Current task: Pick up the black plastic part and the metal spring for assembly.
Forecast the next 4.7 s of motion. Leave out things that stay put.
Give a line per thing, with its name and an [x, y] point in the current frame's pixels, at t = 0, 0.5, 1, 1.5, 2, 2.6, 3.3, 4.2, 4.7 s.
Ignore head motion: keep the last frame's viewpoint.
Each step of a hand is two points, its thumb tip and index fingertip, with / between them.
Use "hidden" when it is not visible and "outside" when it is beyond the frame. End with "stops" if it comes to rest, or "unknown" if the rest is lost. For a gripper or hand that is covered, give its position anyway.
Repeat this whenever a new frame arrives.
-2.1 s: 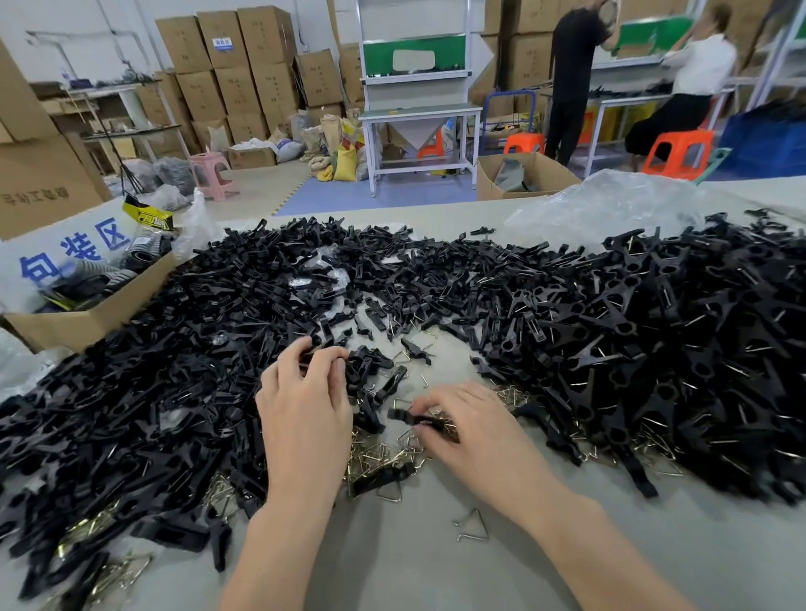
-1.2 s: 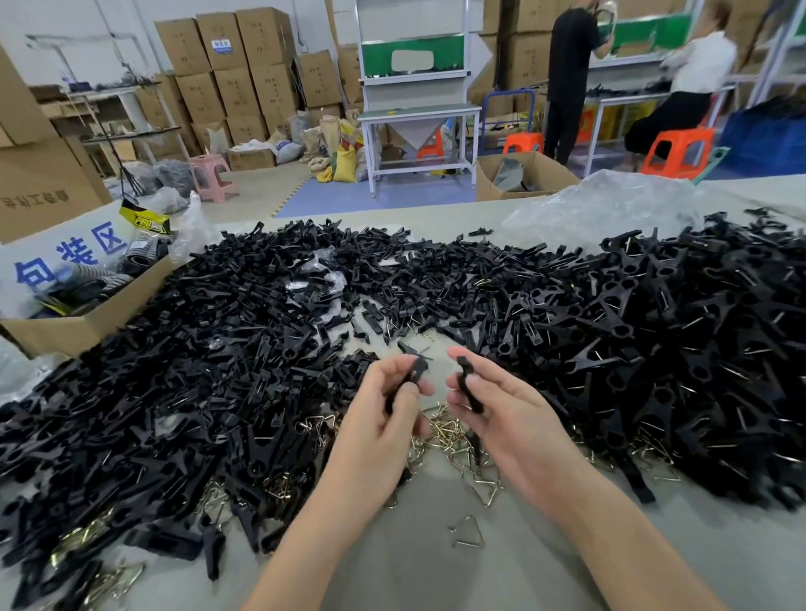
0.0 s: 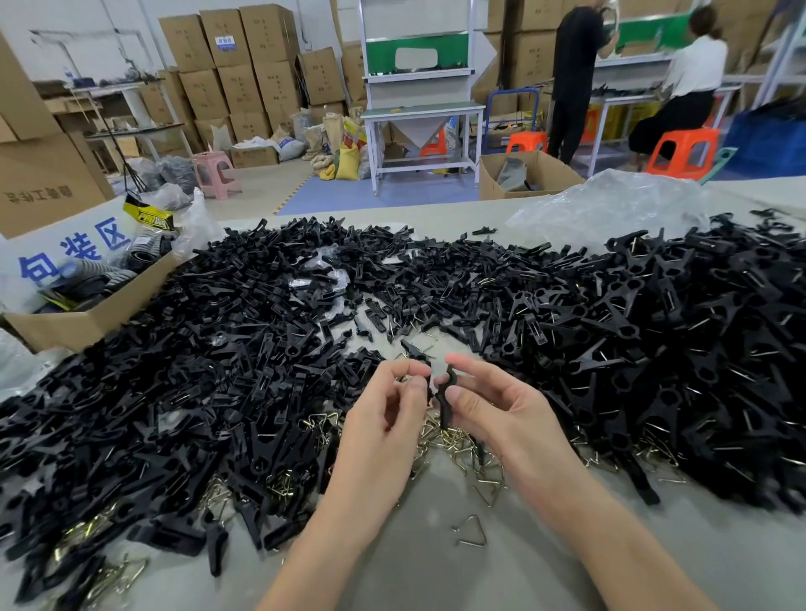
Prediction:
black plastic clip half: [446, 398] [450, 397] [444, 396] [449, 396] [462, 388] [473, 380] [471, 383] [469, 385] [459, 392]
black plastic clip half: [426, 385] [439, 383] [427, 376] [436, 380] [455, 374] [470, 366] [465, 370] [462, 373] [452, 381]
left hand: [420, 376]/[434, 374] [431, 391]/[443, 377] [418, 383]/[432, 369] [423, 389]/[437, 375] [414, 396]/[422, 374] [441, 413]/[439, 421] [407, 424]/[443, 400] [401, 412]/[430, 385] [389, 400]/[428, 366]
right hand: [448, 393]/[443, 355] [452, 388]/[447, 356] [452, 391]/[447, 360] [454, 389]/[446, 358] [469, 381]/[466, 359] [483, 374]/[483, 351] [481, 377]/[478, 354] [479, 379]/[475, 355] [466, 388]/[463, 366]

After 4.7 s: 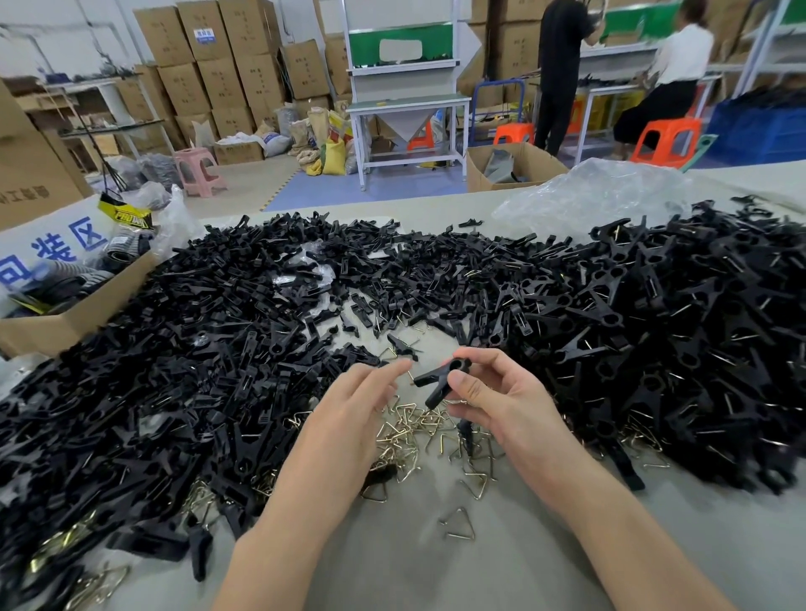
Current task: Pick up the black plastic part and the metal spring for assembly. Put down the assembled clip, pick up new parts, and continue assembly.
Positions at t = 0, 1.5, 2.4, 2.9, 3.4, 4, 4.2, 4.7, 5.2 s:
black plastic clip half: [445, 385] [424, 392] [424, 436] [421, 438] [445, 393] hidden hidden hidden hidden
black plastic clip half: [437, 374] [414, 378] [420, 430] [418, 431] [441, 390] hidden hidden hidden hidden
left hand: [375, 395]/[413, 360] [405, 386]/[418, 375] [414, 377]/[452, 384] [412, 381]/[445, 387] [409, 374]/[449, 376] [422, 408]/[452, 400] [403, 381]/[396, 344] [333, 359]/[340, 344] [301, 316]/[311, 338]
right hand: [451, 381]/[448, 358] [425, 404]/[432, 378] [398, 449]/[404, 436] [401, 451]/[407, 439] [416, 402]/[417, 385] [542, 236]/[565, 191] [467, 355]/[458, 313] [438, 410]/[430, 394] [429, 412]/[424, 405]

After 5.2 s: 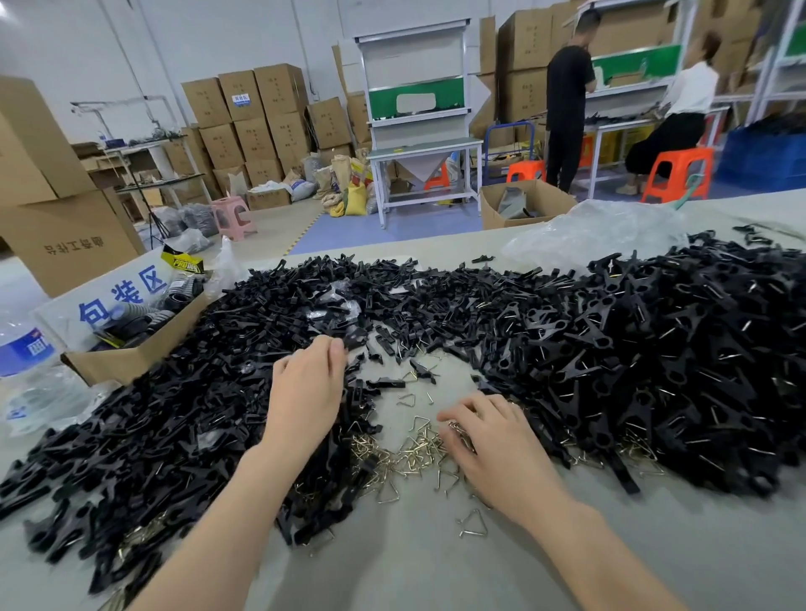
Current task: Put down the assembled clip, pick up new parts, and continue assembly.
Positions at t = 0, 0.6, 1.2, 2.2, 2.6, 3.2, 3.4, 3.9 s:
black plastic clip half: hidden [391, 444] [465, 393] [460, 393] [456, 392] [458, 406] [470, 393] [481, 387]
black plastic clip half: hidden [315, 374] [424, 394] [430, 383] [444, 389] [449, 395] [461, 383] [473, 378]
left hand: [335, 344]/[343, 363] [306, 375]/[315, 356] [410, 382]/[425, 378] [434, 400]/[430, 377] [439, 398]/[441, 382] [440, 399]/[450, 385] [431, 401]/[430, 384] [446, 418]/[449, 423]
right hand: [444, 424]/[440, 421] [379, 455]/[371, 439] [455, 405]/[459, 385] [455, 401]/[453, 367] [454, 400]/[450, 365] [455, 405]/[445, 376] [472, 387]/[468, 369] [487, 378]/[483, 364]

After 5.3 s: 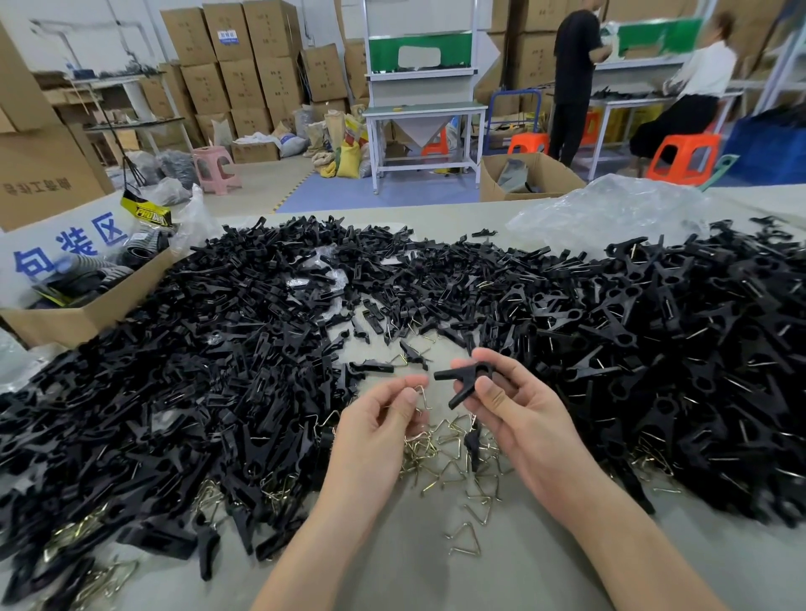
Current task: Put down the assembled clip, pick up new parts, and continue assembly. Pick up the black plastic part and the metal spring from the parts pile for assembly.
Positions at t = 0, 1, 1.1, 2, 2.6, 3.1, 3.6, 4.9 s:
black plastic clip half: [469, 387] [451, 404] [452, 410] [446, 444] hidden hidden hidden hidden
black plastic clip half: [458, 373] [439, 390] [433, 393] [418, 425] hidden hidden hidden hidden
triangular metal spring: [419, 398] [439, 405] hidden hidden hidden hidden hidden hidden
black plastic clip half: hidden hidden hidden hidden hidden hidden [439, 401] [459, 402]
black plastic clip half: hidden hidden hidden hidden hidden hidden [419, 376] [447, 387]
left hand: [409, 391]/[427, 380] [445, 393]/[441, 407] [458, 398]/[460, 411] [458, 400]/[440, 468] [380, 382]/[370, 358] [294, 372]/[291, 362] [418, 380]/[435, 357] [441, 378]/[465, 402]
right hand: [479, 384]/[471, 354] [453, 405]/[448, 381] [457, 410]/[442, 386] [426, 457]/[404, 406] [486, 369]/[456, 360] [478, 377]/[455, 366] [436, 402]/[422, 376] [467, 392]/[461, 360]

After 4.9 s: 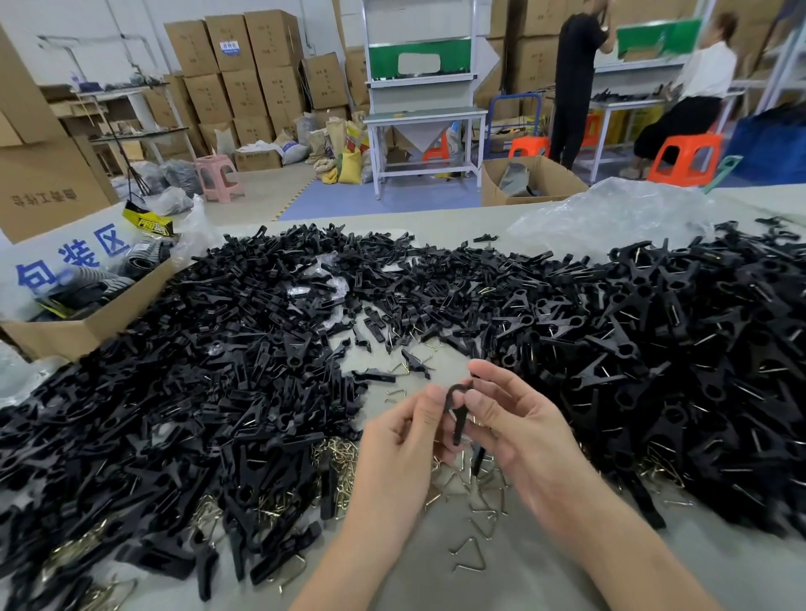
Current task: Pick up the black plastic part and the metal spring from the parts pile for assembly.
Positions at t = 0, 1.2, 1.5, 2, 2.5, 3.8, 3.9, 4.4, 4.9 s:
black plastic clip half: [461, 413] [457, 424] [462, 423] [465, 420] [483, 389] [472, 393] [472, 394] [465, 403] [462, 400]
black plastic clip half: [448, 399] [446, 408] [449, 408] [451, 408] [473, 376] [462, 380] [462, 380] [453, 388] [452, 385]
triangular metal spring: hidden hidden hidden hidden hidden [426, 404] [433, 400] [444, 413] [447, 402]
left hand: [442, 390]/[467, 413] [440, 392]/[454, 408] [438, 392]/[455, 410] [433, 397]/[459, 399] [451, 442]/[443, 433] [424, 403]/[428, 377] [428, 398]/[430, 385] [444, 401]/[426, 365] [445, 394]/[431, 366]
right hand: [469, 403]/[463, 370] [462, 408]/[451, 371] [468, 405]/[454, 371] [476, 398]/[454, 373] [498, 379]/[492, 357] [491, 385]/[484, 365] [489, 385]/[482, 365] [485, 384]/[475, 370] [478, 395]/[472, 379]

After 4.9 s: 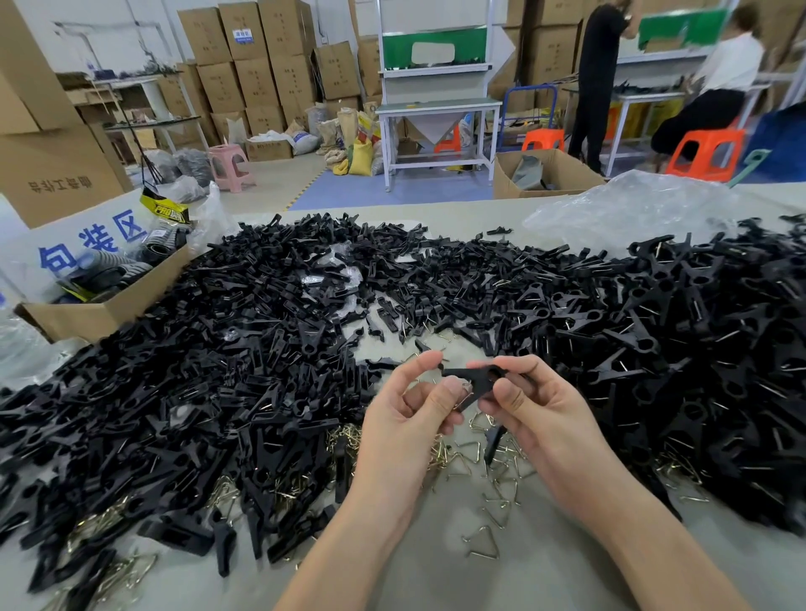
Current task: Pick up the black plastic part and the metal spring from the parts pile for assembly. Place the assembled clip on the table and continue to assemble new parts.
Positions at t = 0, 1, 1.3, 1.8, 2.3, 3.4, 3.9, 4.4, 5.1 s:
black plastic clip half: [479, 389] [468, 415] [477, 450] [466, 435] [468, 435] hidden hidden hidden hidden
black plastic clip half: [469, 374] [455, 398] [453, 420] [435, 411] [439, 412] hidden hidden hidden hidden
black plastic clip half: hidden hidden hidden hidden hidden hidden hidden [333, 343] [450, 375]
left hand: [462, 382]/[448, 355] [474, 386]/[492, 384] [499, 410]/[508, 447] [478, 393]/[474, 456] [469, 395]/[481, 466] [377, 367]/[358, 351] [312, 312]/[326, 311] [323, 353]/[333, 333] [455, 381]/[462, 351]
right hand: [494, 384]/[489, 369] [480, 410]/[455, 387] [475, 414]/[454, 406] [462, 424]/[430, 404] [456, 433]/[431, 416] [495, 386]/[477, 365] [489, 386]/[473, 365] [476, 386]/[459, 365] [463, 378]/[439, 361]

